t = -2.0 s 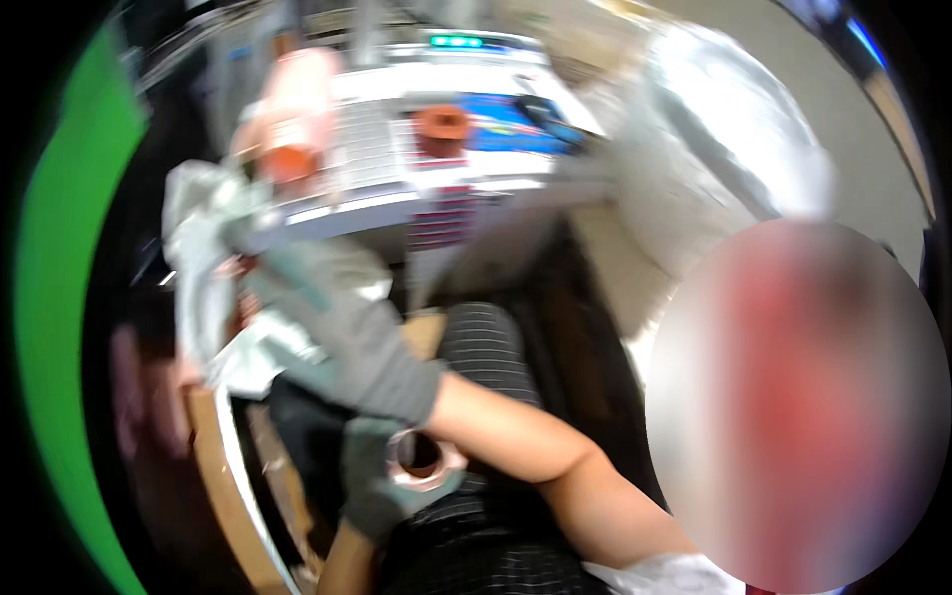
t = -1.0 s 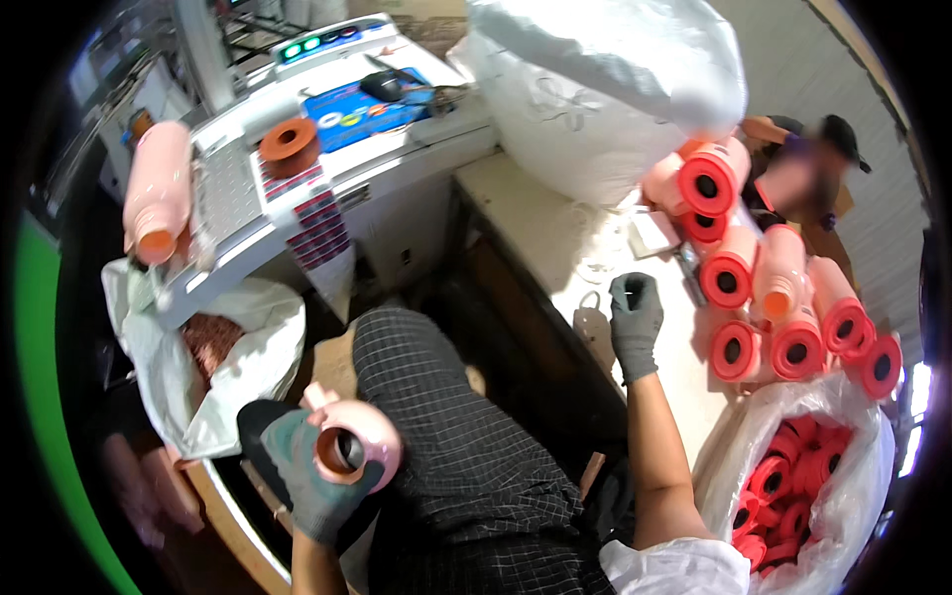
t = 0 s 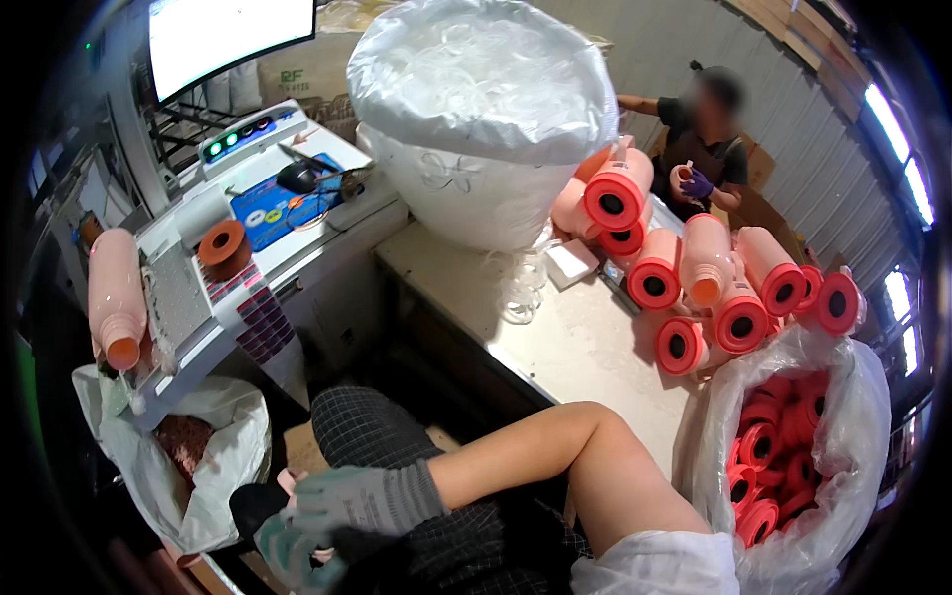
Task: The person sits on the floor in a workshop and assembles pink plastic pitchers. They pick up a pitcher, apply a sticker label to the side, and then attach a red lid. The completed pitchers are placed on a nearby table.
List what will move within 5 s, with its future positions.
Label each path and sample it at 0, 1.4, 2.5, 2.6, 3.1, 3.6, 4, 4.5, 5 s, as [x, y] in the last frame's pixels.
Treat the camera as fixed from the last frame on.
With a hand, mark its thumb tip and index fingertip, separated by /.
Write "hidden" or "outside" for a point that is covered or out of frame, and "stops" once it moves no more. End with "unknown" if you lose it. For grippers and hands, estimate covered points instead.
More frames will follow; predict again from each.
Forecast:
pink plastic pitcher: [309, 521] [352, 499] [355, 514] [356, 530] [329, 509] [317, 513] [322, 482] [296, 272] [125, 291]
pink plastic pitcher: [116, 295] [116, 295] [116, 295] [116, 295] [116, 295] [116, 295] [116, 295] [129, 349] [286, 583]
small barcode sticker: hidden hidden hidden hidden [228, 317] [260, 532] [272, 451] [235, 229] hidden
left hand: [335, 544]/[317, 533] [333, 482]/[323, 460] [258, 291]/[243, 280] [258, 289]/[244, 281] [237, 331]/[227, 323] [260, 538]/[273, 553] [237, 534]/[231, 543] [195, 411]/[182, 407] [306, 554]/[289, 550]
right hand: [325, 544]/[303, 528] [376, 509]/[374, 487] [461, 534]/[423, 473] [455, 549]/[405, 496] [430, 542]/[405, 464] [416, 553]/[374, 492] [404, 500]/[393, 431] [367, 355]/[383, 266] [139, 348]/[112, 335]

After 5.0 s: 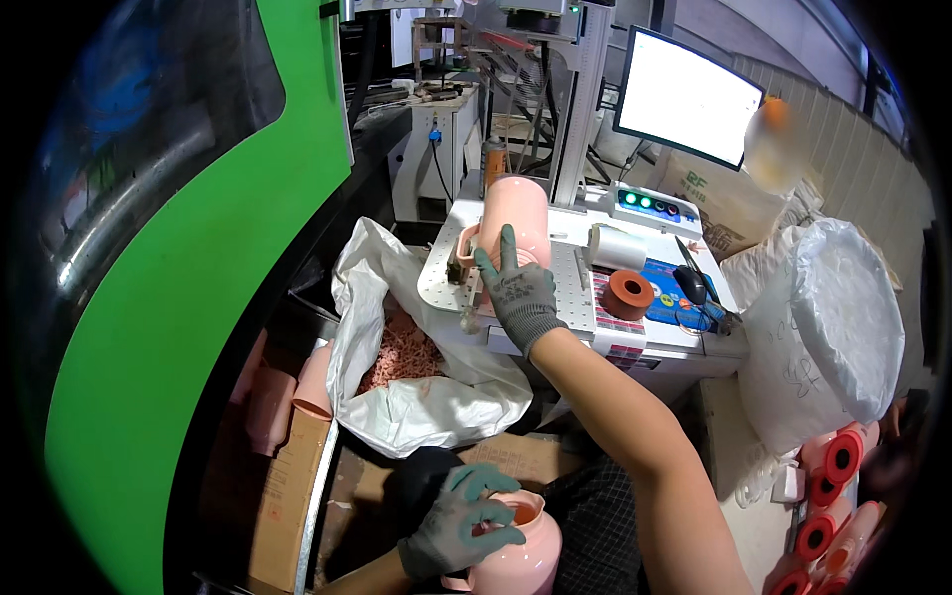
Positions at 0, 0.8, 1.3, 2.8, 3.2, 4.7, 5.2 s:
pink plastic pitcher: [513, 550] [533, 529] [572, 564] [584, 530] [601, 532] hidden hidden
left hand: [519, 538]/[508, 525] [510, 473]/[509, 455] [552, 486]/[562, 470] [469, 503]/[510, 509] [479, 507]/[508, 508] [358, 442]/[356, 448] [315, 398]/[320, 404]
right hand: [502, 283]/[482, 250] [725, 562]/[743, 552] unknown

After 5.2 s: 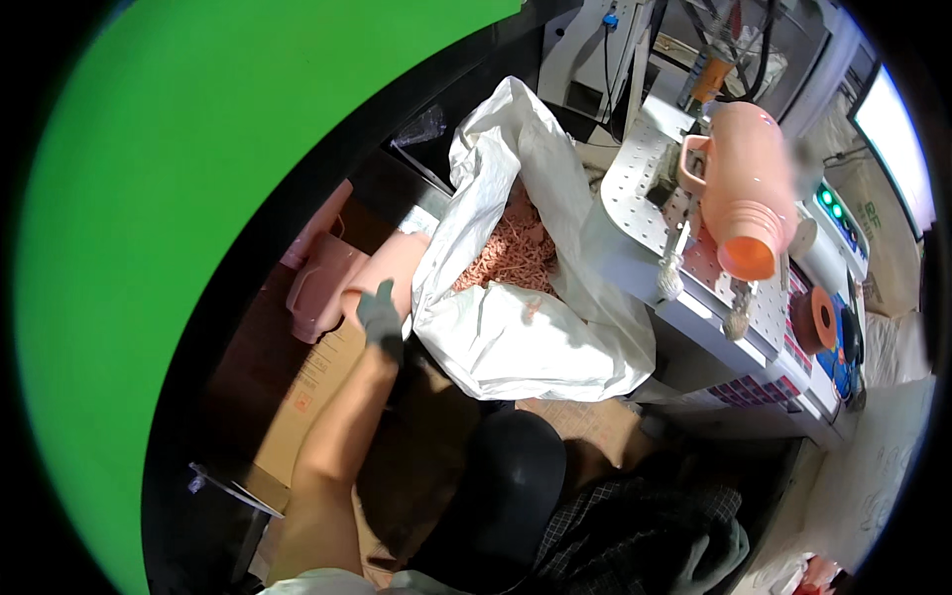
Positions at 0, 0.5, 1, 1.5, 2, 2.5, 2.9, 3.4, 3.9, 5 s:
pink plastic pitcher: [387, 277] outside outside outside outside [637, 588] [643, 582] outside outside outside
translucent white sealing ring: hidden hidden hidden hidden hidden [764, 572] [747, 577] [671, 558] [644, 568] hidden
left hand: [385, 280]/[388, 286] [559, 540]/[531, 482] outside/[650, 592] outside outside/[644, 588] [583, 580]/[619, 529] [587, 569]/[632, 526] [608, 584]/[655, 565] [597, 594]/[613, 573] [685, 488]/[685, 459]
right hand: [703, 531]/[735, 518] outside/[737, 520] outside outside [672, 589]/[732, 556] [739, 583]/[744, 580] [740, 585]/[741, 586] [631, 590]/[657, 577] outside/[622, 588] outside

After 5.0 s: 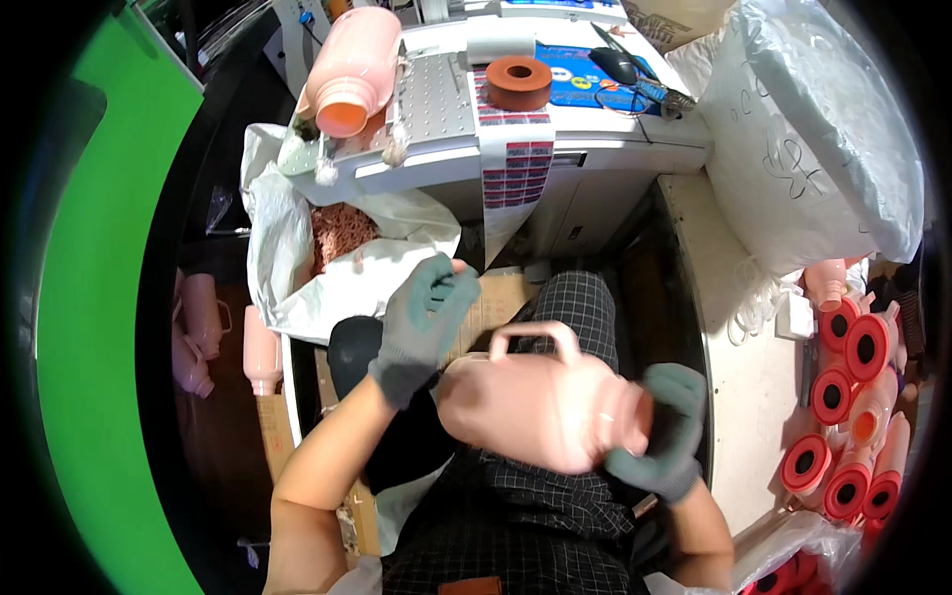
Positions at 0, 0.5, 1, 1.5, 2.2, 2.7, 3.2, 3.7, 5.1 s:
pink plastic pitcher: [354, 68] [354, 68] [354, 68] [354, 68] [354, 68] [294, 326] [380, 461] [452, 476] [522, 330]
pink plastic pitcher: [543, 409] [509, 442] [510, 431] [482, 389] [563, 309] [493, 81] [371, 73] [336, 77] [354, 68]
small barcode sticker: hidden hidden [485, 181] [423, 380] [565, 240] [373, 36] hidden hidden hidden
left hand: [474, 296]/[463, 274] [487, 197]/[470, 174] [484, 191]/[475, 180] [405, 387]/[413, 385] [356, 239]/[331, 205] [402, 441]/[403, 433] [427, 458]/[417, 422] [407, 466]/[432, 416] [406, 325]/[410, 315]
right hand: [591, 454]/[630, 401] [554, 490]/[578, 431] [573, 497]/[598, 419] [529, 479]/[566, 409] [625, 413]/[658, 337] [512, 176]/[523, 63] [352, 132]/[314, 105] [327, 205]/[327, 148] [702, 333]/[722, 290]

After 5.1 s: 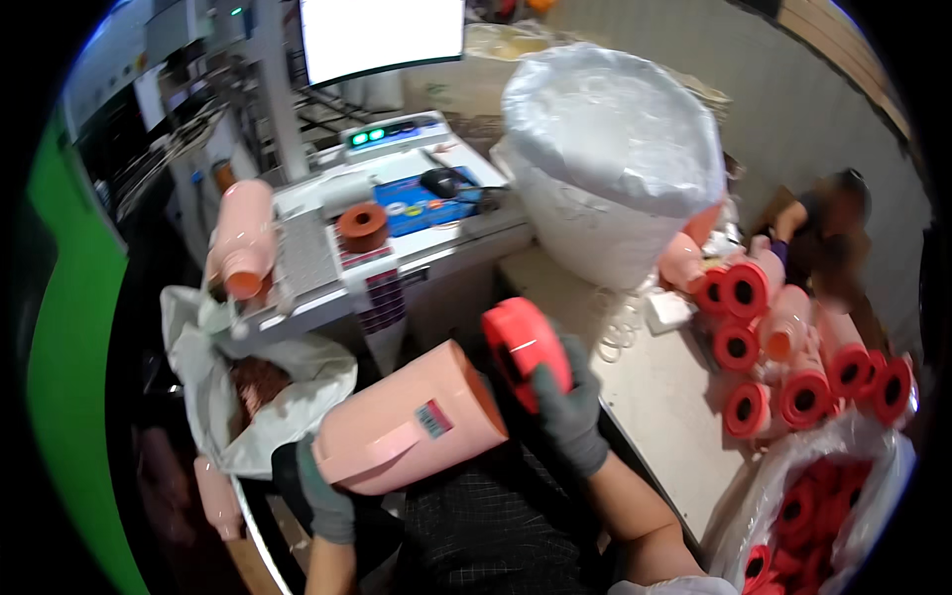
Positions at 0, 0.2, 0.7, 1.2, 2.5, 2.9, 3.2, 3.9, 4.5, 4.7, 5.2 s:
pink plastic pitcher: [408, 421] [394, 442] [420, 447] [530, 465] [719, 247] stops
pink plastic pitcher: [217, 495] [217, 495] [217, 495] hidden [210, 508] [300, 469] [402, 488] [380, 505] [407, 498] [406, 497] [431, 477]
red round lid: [527, 354] [466, 392] [506, 373] [568, 389] [704, 262] stops
small barcode sticker: [433, 418] [421, 428] [503, 454] hidden hidden hidden hidden hidden hidden hidden hidden
translucent white sealing ring: hidden hidden hidden hidden hidden hidden hidden hidden [599, 350] [599, 350] [609, 372]
pink plastic sprue piece: hidden hidden hidden hidden hidden hidden [424, 498] [458, 499] hidden hidden hidden
left hand: [327, 447]/[329, 440] [314, 475]/[335, 453] [332, 463]/[331, 457] [486, 538]/[485, 477] [210, 538]/[209, 535] [348, 516]/[321, 505] [450, 507]/[413, 464] [466, 509]/[443, 474] [425, 514]/[392, 485] [411, 524]/[379, 485] [410, 507]/[378, 466]
right hand: [531, 369]/[540, 332] [472, 424]/[472, 373] [520, 389]/[499, 378] [584, 404]/[563, 392] [480, 421]/[485, 392] [371, 523]/[351, 432] [469, 510]/[459, 486] [455, 497]/[471, 508] [300, 423]/[294, 395] [529, 390]/[532, 388] [595, 381]/[603, 373]

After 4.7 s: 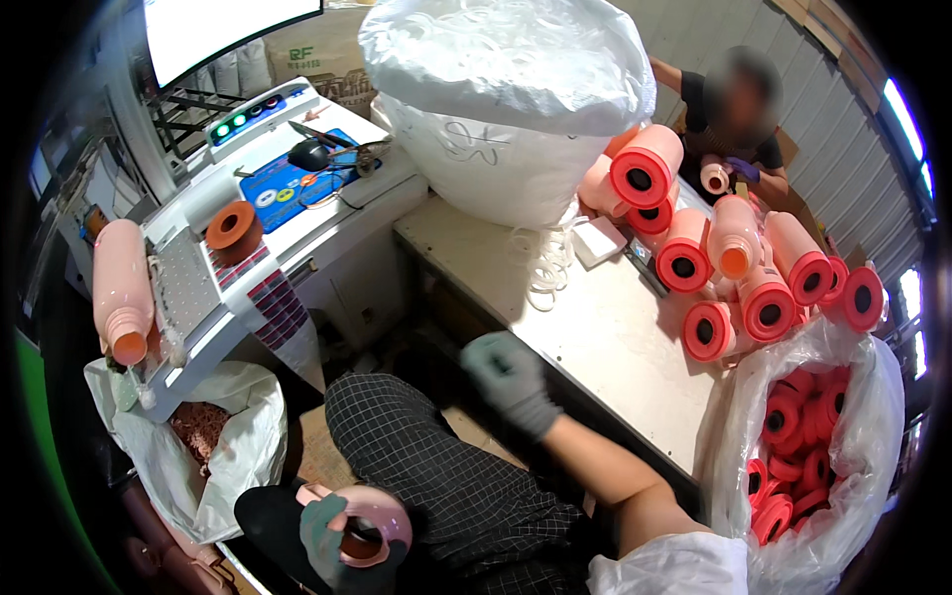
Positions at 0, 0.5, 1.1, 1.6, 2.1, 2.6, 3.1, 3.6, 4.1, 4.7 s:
pink plastic pitcher: [366, 525] [366, 499] [306, 495] [317, 493] [345, 500] [346, 504] [347, 501] [419, 441] [442, 370] [433, 388]
translucent white sealing ring: [541, 299] [555, 315] hidden hidden hidden hidden hidden hidden hidden hidden
left hand: [387, 536]/[338, 508] [378, 523]/[327, 494] [367, 529]/[324, 513] [361, 537]/[326, 518] [336, 519]/[326, 502] [353, 530]/[341, 516] [351, 496]/[333, 476] [414, 487]/[387, 464] [284, 351]/[251, 338] [285, 391]/[280, 388]
right hand: [466, 360]/[468, 356] [537, 328]/[544, 317] [336, 535]/[326, 513] [363, 557]/[339, 525] [365, 542]/[356, 519] [372, 545]/[361, 536] [380, 533]/[380, 510] [555, 400]/[520, 404] [514, 446]/[545, 365] [495, 472]/[533, 387]

